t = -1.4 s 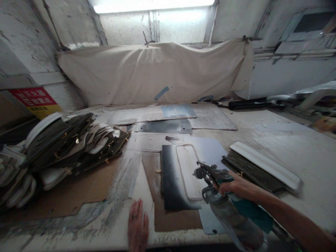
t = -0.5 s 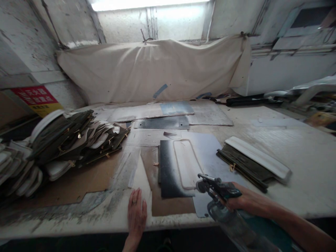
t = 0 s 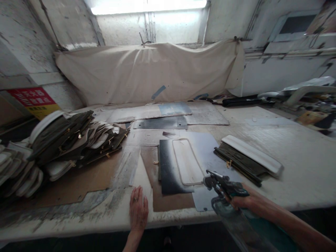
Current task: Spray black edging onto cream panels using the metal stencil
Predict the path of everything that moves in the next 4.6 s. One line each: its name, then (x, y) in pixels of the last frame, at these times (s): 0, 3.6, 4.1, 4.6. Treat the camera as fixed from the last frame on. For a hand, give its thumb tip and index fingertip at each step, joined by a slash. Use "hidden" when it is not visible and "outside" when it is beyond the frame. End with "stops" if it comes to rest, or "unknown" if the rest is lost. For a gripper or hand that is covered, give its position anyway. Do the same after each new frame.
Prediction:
metal spray gun with teal handle: (228, 200) (93, 169) (104, 168) (114, 167)
right hand: (236, 205)/(232, 201) (87, 173)/(89, 158) unknown

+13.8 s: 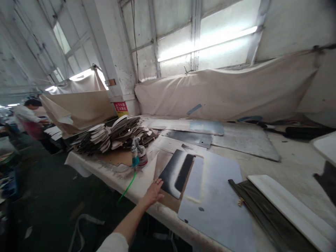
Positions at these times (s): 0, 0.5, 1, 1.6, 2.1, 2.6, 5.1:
black stencil sheet with curved cutout: (176, 172) (166, 163) (168, 131) (174, 127) (175, 129) (174, 130) (172, 165)
cream panel with olive zippered fabric: hidden hidden (182, 153) (178, 161) (184, 165) (188, 168) (188, 163)
left hand: (165, 198)/(165, 184) (154, 175)/(156, 175) (161, 127)/(160, 127) (166, 117)/(167, 119) (166, 119)/(166, 122) (165, 121)/(165, 123) (160, 178)/(160, 179)

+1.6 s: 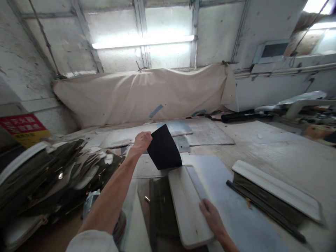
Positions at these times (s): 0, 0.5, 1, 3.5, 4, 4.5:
black stencil sheet with curved cutout: (164, 148) (166, 151) (166, 154) (181, 213) (176, 216) (176, 214)
cream panel with olive zippered fabric: (190, 203) (197, 202) (201, 202) (200, 194) (196, 198) (198, 202)
left hand: (150, 137)/(150, 138) (151, 141)/(151, 144) (151, 145)/(150, 148) outside outside outside
right hand: (200, 202)/(199, 207) (209, 202)/(210, 206) (210, 197)/(212, 200) (193, 197)/(194, 196) (186, 202)/(187, 199) (194, 202)/(187, 198)

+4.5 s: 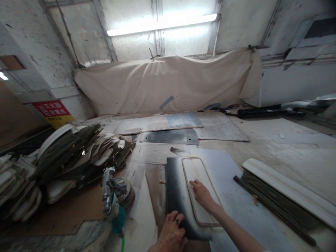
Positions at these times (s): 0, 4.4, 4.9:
left hand: (186, 243)/(183, 235) (196, 202)/(197, 195) (192, 205)/(197, 200)

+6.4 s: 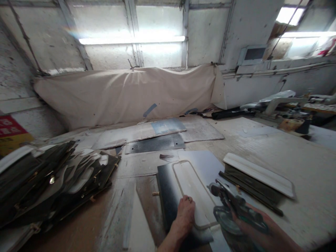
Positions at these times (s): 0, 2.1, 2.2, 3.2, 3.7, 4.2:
metal spray gun with teal handle: (232, 210) (254, 230) (252, 232) (254, 247) (268, 250) hidden
left hand: (194, 211)/(195, 207) outside outside outside stops
right hand: (234, 214)/(228, 203) (254, 238)/(246, 229) (253, 241)/(246, 236) outside/(246, 245) outside unknown

